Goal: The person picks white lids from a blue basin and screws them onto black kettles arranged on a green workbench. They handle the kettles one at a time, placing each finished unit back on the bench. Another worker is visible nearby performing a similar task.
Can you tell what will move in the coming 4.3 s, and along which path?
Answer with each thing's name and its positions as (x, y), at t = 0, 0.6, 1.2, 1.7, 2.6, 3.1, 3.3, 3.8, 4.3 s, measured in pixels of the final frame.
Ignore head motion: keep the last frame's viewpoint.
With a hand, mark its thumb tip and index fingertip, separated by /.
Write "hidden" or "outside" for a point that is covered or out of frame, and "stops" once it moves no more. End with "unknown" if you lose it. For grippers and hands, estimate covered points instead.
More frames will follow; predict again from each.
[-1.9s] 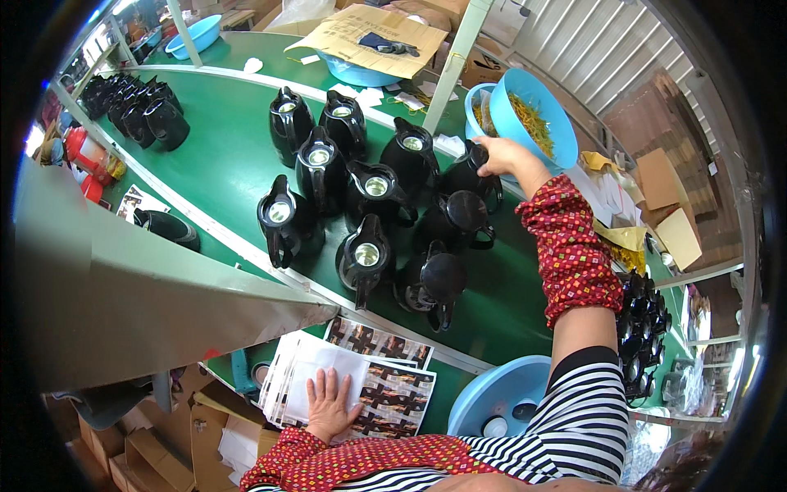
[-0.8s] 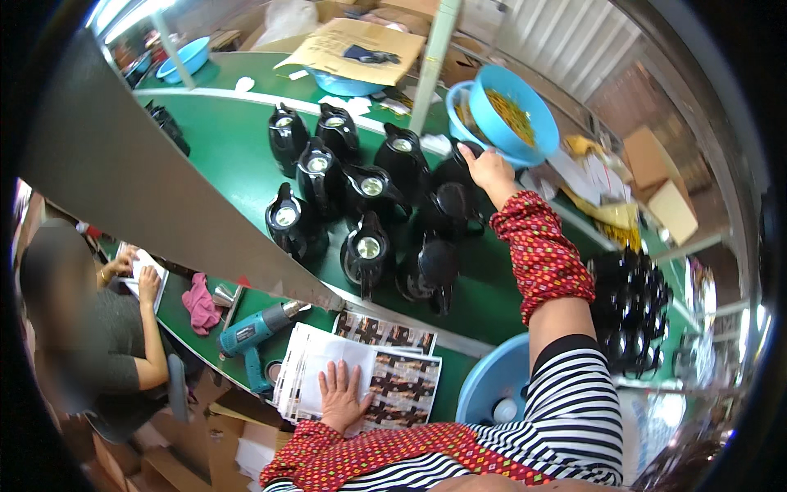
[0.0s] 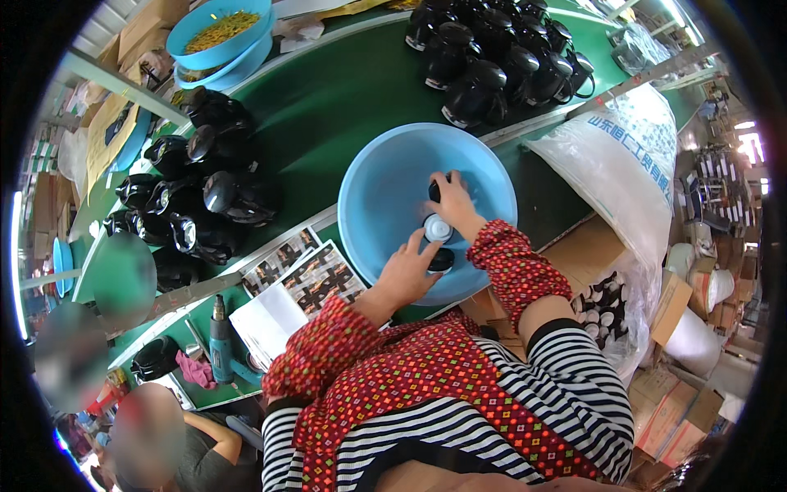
black lid with white threaded plug: (440, 260) (422, 258) (181, 226) (174, 240) stops
black lid with white threaded plug: (437, 228) (436, 227) (442, 214) (266, 321) (155, 273) hidden hidden hidden hidden
black lid with white threaded plug: (439, 189) (440, 214) (464, 232) (283, 317) (315, 330) (173, 210) (158, 181) (168, 190) (168, 192)
left hand: (429, 278)/(428, 245) (425, 271)/(417, 246) (210, 220)/(178, 213) (304, 304)/(278, 270) (162, 250)/(148, 246) (175, 250)/(151, 243) (177, 262)/(147, 263) (307, 309)/(278, 302) (310, 305)/(283, 297)
right hand: (428, 204)/(435, 180) (449, 246)/(432, 208) (443, 220)/(444, 192) (311, 321)/(274, 283) (312, 303)/(315, 315) (194, 212)/(177, 181) (179, 189)/(153, 167) (190, 172)/(164, 192) (182, 191)/(160, 183)

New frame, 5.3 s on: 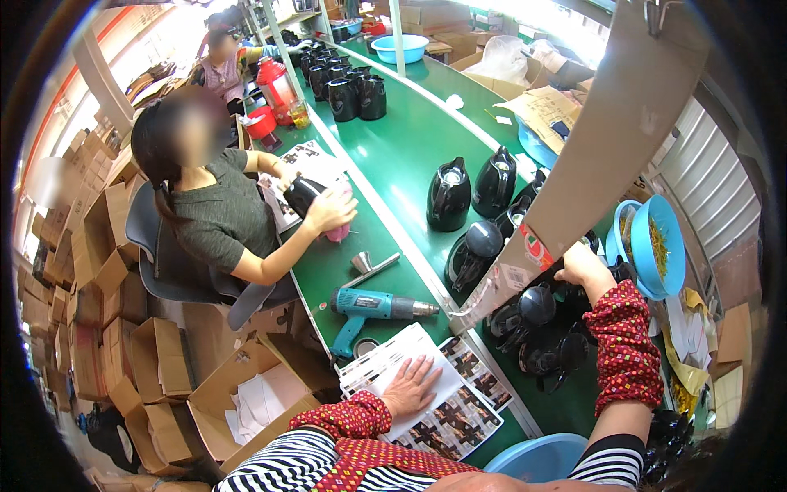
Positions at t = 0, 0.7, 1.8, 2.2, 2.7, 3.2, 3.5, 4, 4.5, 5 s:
right hand: (553, 280)/(551, 241) (539, 272)/(547, 245) (545, 333)/(526, 296) (540, 333)/(524, 299) (554, 330)/(526, 306) (555, 335)/(526, 308) (555, 334)/(526, 306) (541, 337)/(533, 290) (536, 324)/(556, 293) (538, 336)/(553, 298)

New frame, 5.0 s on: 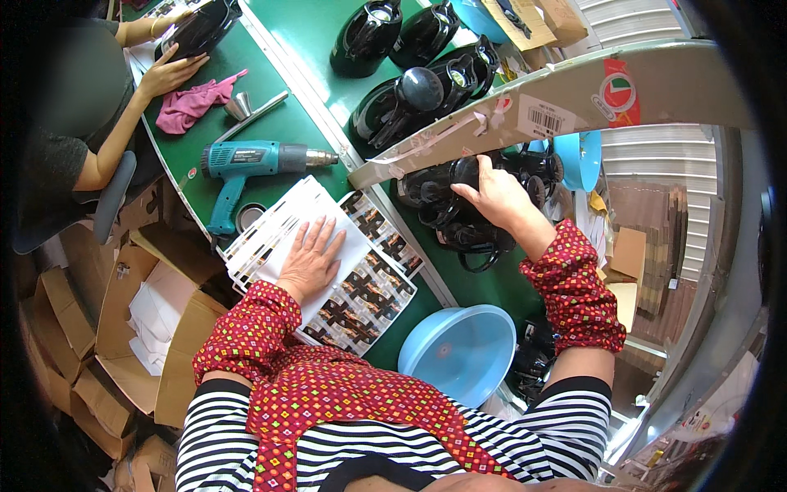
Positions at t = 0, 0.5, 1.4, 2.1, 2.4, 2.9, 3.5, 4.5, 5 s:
black lid with white threaded plug: (421, 90) (421, 90) (416, 92) (413, 85) (424, 83) (425, 83) (420, 92) (509, 15) (509, 15)
right hand: (460, 196)/(477, 157) (453, 198)/(470, 156) (440, 121)/(406, 79) (432, 120)/(422, 77) (428, 111)/(442, 88) (410, 113)/(431, 86) (412, 90)/(435, 79) (522, 182)/(530, 178) (413, 205)/(417, 195)

